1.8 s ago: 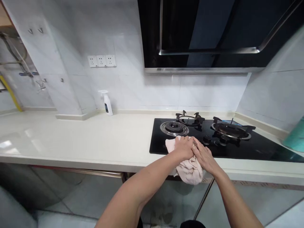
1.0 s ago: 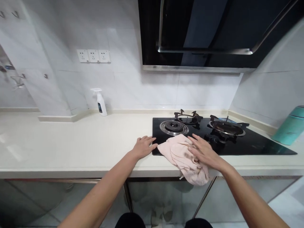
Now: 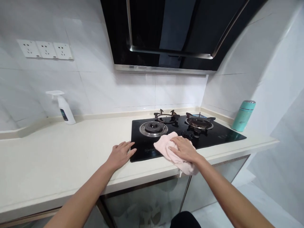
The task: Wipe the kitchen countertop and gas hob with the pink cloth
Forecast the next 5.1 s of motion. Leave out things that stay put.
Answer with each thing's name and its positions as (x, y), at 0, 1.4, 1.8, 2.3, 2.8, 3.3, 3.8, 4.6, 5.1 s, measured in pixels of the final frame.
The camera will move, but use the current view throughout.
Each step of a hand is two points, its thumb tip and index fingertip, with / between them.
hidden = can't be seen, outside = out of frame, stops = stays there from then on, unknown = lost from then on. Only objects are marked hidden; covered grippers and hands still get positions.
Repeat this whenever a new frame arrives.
pink cloth: (175, 152) (198, 152) (125, 172) (177, 163) (209, 154) (139, 170) (138, 172) (148, 175) (162, 171)
left hand: (135, 149)/(134, 143) (133, 147)/(134, 143) (131, 149)/(133, 143) (132, 149)/(133, 144) (133, 149)/(133, 144) (132, 148)/(134, 144) (133, 149)/(134, 145) (154, 171)/(151, 154) (175, 183)/(165, 157)
right hand: (168, 147)/(169, 141) (197, 150)/(197, 146) (117, 193)/(123, 170) (182, 176)/(182, 162) (210, 150)/(212, 149) (134, 173)/(138, 167) (138, 183)/(140, 169) (155, 177)/(148, 162) (183, 165)/(180, 159)

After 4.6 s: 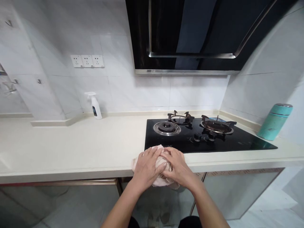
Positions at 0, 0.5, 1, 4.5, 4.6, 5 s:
pink cloth: (159, 167) (173, 167) (142, 175) hidden hidden (154, 186)
left hand: (164, 164)/(163, 149) (185, 180)/(176, 154) (142, 183)/(140, 162) unknown
right hand: (165, 170)/(160, 155) (194, 164)/(191, 159) (197, 168)/(193, 159) (196, 166)/(193, 161) (196, 174)/(194, 169) (160, 206)/(155, 208)

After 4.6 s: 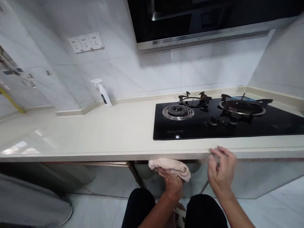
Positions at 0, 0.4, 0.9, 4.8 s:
pink cloth: hidden (164, 168) (176, 167) hidden
right hand: (210, 160)/(208, 155) (170, 186)/(166, 187) (176, 170)/(181, 161) unknown

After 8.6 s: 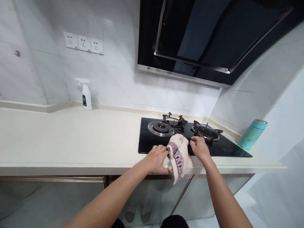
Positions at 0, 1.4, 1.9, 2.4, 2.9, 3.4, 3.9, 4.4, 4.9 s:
pink cloth: (180, 155) (153, 136) (137, 147) (162, 152) (157, 147) (149, 130) (148, 128) (145, 154) (176, 139)
left hand: (173, 172)/(169, 156) (171, 174)/(169, 162) (172, 173)/(173, 164) (142, 158)/(147, 154) (129, 151)/(130, 146) (132, 157)/(131, 149) (129, 151)/(130, 151) (123, 149)/(128, 148) (125, 150)/(127, 147)
right hand: (189, 138)/(189, 138) (148, 142)/(147, 133) (134, 149)/(130, 145) (157, 149)/(155, 145) (146, 140)/(148, 132) (140, 123)/(146, 124) (140, 122)/(142, 121) (137, 151)/(135, 141) (171, 129)/(173, 129)

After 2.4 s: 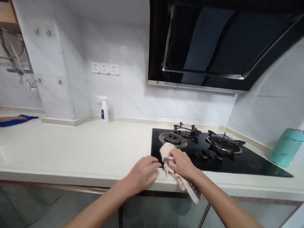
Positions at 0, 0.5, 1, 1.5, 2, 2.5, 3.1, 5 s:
pink cloth: (176, 166) (171, 160) (161, 141) (160, 139) (158, 167) (190, 151) (190, 158) (205, 144)
left hand: (156, 171)/(161, 167) (143, 163)/(143, 157) (146, 170)/(144, 162) (143, 163)/(144, 163) (137, 161)/(141, 160) (139, 162)/(141, 159) (140, 160)/(142, 159) (135, 162)/(136, 159)
right hand: (170, 163)/(168, 157) (159, 152)/(161, 143) (153, 134)/(158, 134) (152, 133)/(154, 132) (150, 164)/(148, 153) (184, 140)/(187, 140) (181, 145)/(184, 146) (196, 140)/(195, 138)

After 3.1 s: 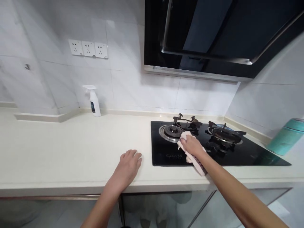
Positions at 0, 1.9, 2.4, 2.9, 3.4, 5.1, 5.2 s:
pink cloth: (191, 151) (204, 135) (210, 136) (220, 149) (236, 167) (207, 138) (206, 138)
left hand: (139, 159)/(141, 158) (133, 161)/(134, 156) (132, 159)/(132, 154) (132, 157)/(132, 153) (134, 156)/(134, 151) (136, 157)/(137, 154) (136, 157)/(137, 154)
right hand: (182, 138)/(185, 139) (196, 131)/(195, 129) (207, 136)/(202, 133) unknown

